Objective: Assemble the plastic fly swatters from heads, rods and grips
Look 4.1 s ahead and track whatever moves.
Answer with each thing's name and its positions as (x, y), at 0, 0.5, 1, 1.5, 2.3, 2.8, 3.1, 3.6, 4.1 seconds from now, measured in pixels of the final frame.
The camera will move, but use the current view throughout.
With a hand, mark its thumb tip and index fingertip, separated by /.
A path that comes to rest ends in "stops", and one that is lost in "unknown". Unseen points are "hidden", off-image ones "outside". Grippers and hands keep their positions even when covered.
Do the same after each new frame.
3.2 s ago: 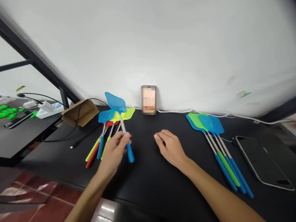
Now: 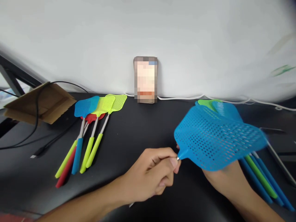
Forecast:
blue swatter head: (217, 139) (268, 105) (176, 129) (165, 132) stops
telescopic metal rod: (155, 180) (156, 181) (143, 149) (141, 151) (138, 152) (140, 148) (140, 134) (136, 119) (143, 121)
blue swatter grip: hidden (193, 143) hidden hidden (192, 132) (191, 131) (190, 136) (183, 146) (183, 147)
left hand: (177, 157)/(173, 173) (176, 157)/(173, 173) (156, 129)/(155, 132) (153, 135)/(145, 142) (147, 131)/(130, 139) (146, 132)/(137, 138) (143, 121)/(140, 131) (128, 106)/(130, 117) (134, 110)/(138, 118)
right hand: (186, 148)/(183, 145) (253, 109)/(238, 120) (181, 130)/(187, 118) (180, 135)/(177, 132) (190, 131)/(194, 133) (190, 130)/(194, 132) (185, 135)/(186, 131) (180, 146)/(179, 141) (179, 145)/(181, 141)

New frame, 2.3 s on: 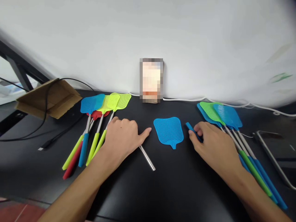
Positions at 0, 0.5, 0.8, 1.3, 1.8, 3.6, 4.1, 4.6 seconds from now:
telescopic metal rod: (141, 149) (143, 145) (144, 131) (142, 117) (148, 119) (177, 151) (165, 156) (195, 150)
blue swatter grip: (193, 131) (193, 130) (192, 134) (186, 143) (186, 144) (130, 184) (130, 188) (130, 188)
left hand: (150, 129)/(133, 136) (150, 131)/(140, 136) (148, 119)/(144, 129) (135, 105)/(136, 114) (141, 108)/(143, 116) (180, 148)/(171, 170) (176, 145)/(169, 166) (182, 155)/(170, 173)
right hand: (191, 131)/(195, 133) (191, 130)/(195, 132) (187, 133)/(188, 130) (182, 144)/(182, 139) (182, 143)/(183, 139) (213, 127)/(208, 134) (183, 138)/(177, 141) (230, 127)/(223, 131)

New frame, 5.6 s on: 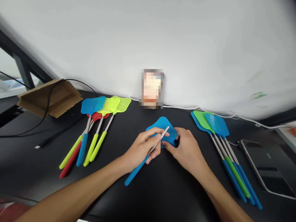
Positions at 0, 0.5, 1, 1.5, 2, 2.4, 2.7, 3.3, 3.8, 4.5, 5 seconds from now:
blue swatter head: (162, 129) (203, 118) (196, 122) (198, 123) (193, 129) (193, 123) (191, 126) (184, 119) (201, 112) (217, 125) (217, 125)
telescopic metal rod: (158, 141) (162, 149) (161, 152) (160, 153) (157, 157) (157, 155) (158, 160) (159, 159) (216, 155) (224, 151) (229, 149)
blue swatter grip: (136, 172) (132, 176) (129, 178) (128, 177) (125, 182) (125, 188) (126, 193) (138, 193) (223, 184) (248, 182) (243, 177)
lime swatter head: (122, 105) (122, 105) (122, 105) (122, 105) (122, 105) (122, 105) (122, 105) (122, 105) (122, 105) (122, 105) (116, 91)
lime swatter grip: (98, 147) (98, 147) (98, 147) (98, 147) (98, 147) (98, 147) (98, 147) (98, 147) (98, 147) (105, 155) (112, 161)
left hand: (163, 134)/(169, 137) (168, 143)/(175, 144) (169, 145)/(176, 147) (169, 146)/(179, 153) (170, 149)/(175, 160) (166, 142)/(167, 156) (168, 147)/(172, 162) (171, 148)/(171, 157) (176, 154)/(178, 157) (109, 132)/(103, 134) (116, 133)/(116, 142)
right hand: (165, 140)/(172, 136) (191, 131)/(194, 138) (184, 136)/(187, 149) (183, 138)/(188, 151) (178, 143)/(185, 158) (196, 138)/(172, 139) (184, 137)/(183, 148) (175, 146)/(171, 152) (212, 183)/(215, 171) (210, 145)/(208, 141) (179, 143)/(176, 143)

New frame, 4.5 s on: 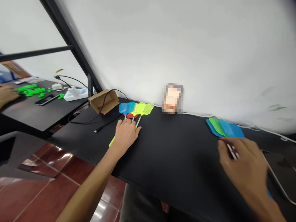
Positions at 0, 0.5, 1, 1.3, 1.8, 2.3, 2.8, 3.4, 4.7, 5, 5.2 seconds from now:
telescopic metal rod: (237, 153) (244, 154) stops
blue swatter grip: (264, 186) (257, 180) stops
lime swatter head: (147, 109) (146, 98) (161, 105) (161, 105) (151, 102) (172, 92) (184, 110) (199, 123) (180, 136) stops
telescopic metal rod: (139, 121) (145, 121) (179, 128) (178, 129) (173, 127) (165, 130) (167, 144) (170, 145) (163, 131) (164, 131) (160, 139)
lime swatter grip: (138, 140) (143, 145) (193, 146) (189, 148) (188, 148) (199, 139) hidden hidden (195, 132) stops
left hand: (138, 126)/(134, 128) (147, 126)/(145, 133) (189, 135)/(186, 136) (184, 132)/(188, 135) (174, 123)/(175, 126) (168, 119)/(173, 118) (177, 126)/(182, 131) (181, 135)/(182, 145) (167, 128)/(165, 129) (164, 131)/(159, 134) (166, 130)/(161, 134)
right hand: (220, 141)/(219, 139) (194, 139)/(191, 140) (188, 143)/(182, 146) (187, 139)/(183, 151) (184, 147)/(181, 150) (194, 138)/(194, 136) (191, 129)/(189, 128) (191, 130)/(190, 138) (182, 138)/(193, 138) (179, 143)/(192, 141) (179, 143)/(192, 141)

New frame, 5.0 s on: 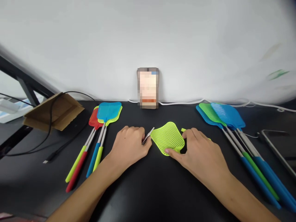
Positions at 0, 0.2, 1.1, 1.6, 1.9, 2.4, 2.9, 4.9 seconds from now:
telescopic metal rod: (146, 138) (143, 151) (146, 130) (142, 124) (142, 124) (143, 124) (147, 133) (184, 151)
lime swatter grip: (186, 131) (186, 131) (195, 132) (183, 144) (185, 146) (186, 146) (176, 154) (127, 189)
left hand: (148, 137)/(141, 143) (148, 135)/(143, 143) (144, 118)/(145, 123) (130, 114)/(132, 118) (128, 113)/(133, 118) (136, 117)/(138, 119) (153, 134)/(157, 136) (176, 156)/(170, 174)
right hand: (169, 148)/(184, 141) (168, 148)/(185, 142) (189, 129)/(194, 130) (178, 142)/(179, 141) (177, 144)/(178, 143) (178, 144)/(178, 142) (172, 151)/(171, 156) (241, 106)/(236, 122)

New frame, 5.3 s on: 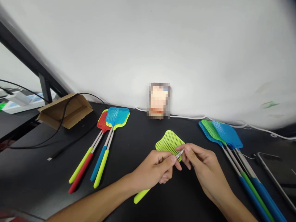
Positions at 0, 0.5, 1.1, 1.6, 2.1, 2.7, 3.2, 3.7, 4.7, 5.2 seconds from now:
lime swatter head: (171, 144) (171, 144) (171, 144) (174, 145) (196, 136) (201, 131) (202, 131) (198, 133) (199, 139) (181, 124)
telescopic metal rod: (170, 163) (169, 162) (169, 169) (159, 147) (163, 154) (169, 163) (169, 164) (167, 166) (168, 176) (163, 163)
lime swatter grip: (143, 194) (141, 191) (140, 198) (146, 183) (144, 187) (143, 192) (141, 193) (140, 193) (141, 209) (150, 202)
left hand: (178, 156)/(180, 172) (177, 154)/(178, 172) (180, 160)/(177, 178) (163, 138)/(166, 144) (169, 144)/(172, 145) (177, 154)/(181, 154) (178, 156)/(183, 156) (178, 156)/(182, 160) (178, 160)/(183, 179) (172, 151)/(175, 163)
right hand: (183, 149)/(179, 156) (191, 144)/(185, 144) (181, 153)/(181, 160) (169, 150)/(181, 133) (196, 139)/(193, 140) (194, 143)/(192, 150) (194, 144)/(193, 150) (190, 147)/(189, 157) (189, 153)/(198, 172) (177, 158)/(174, 161)

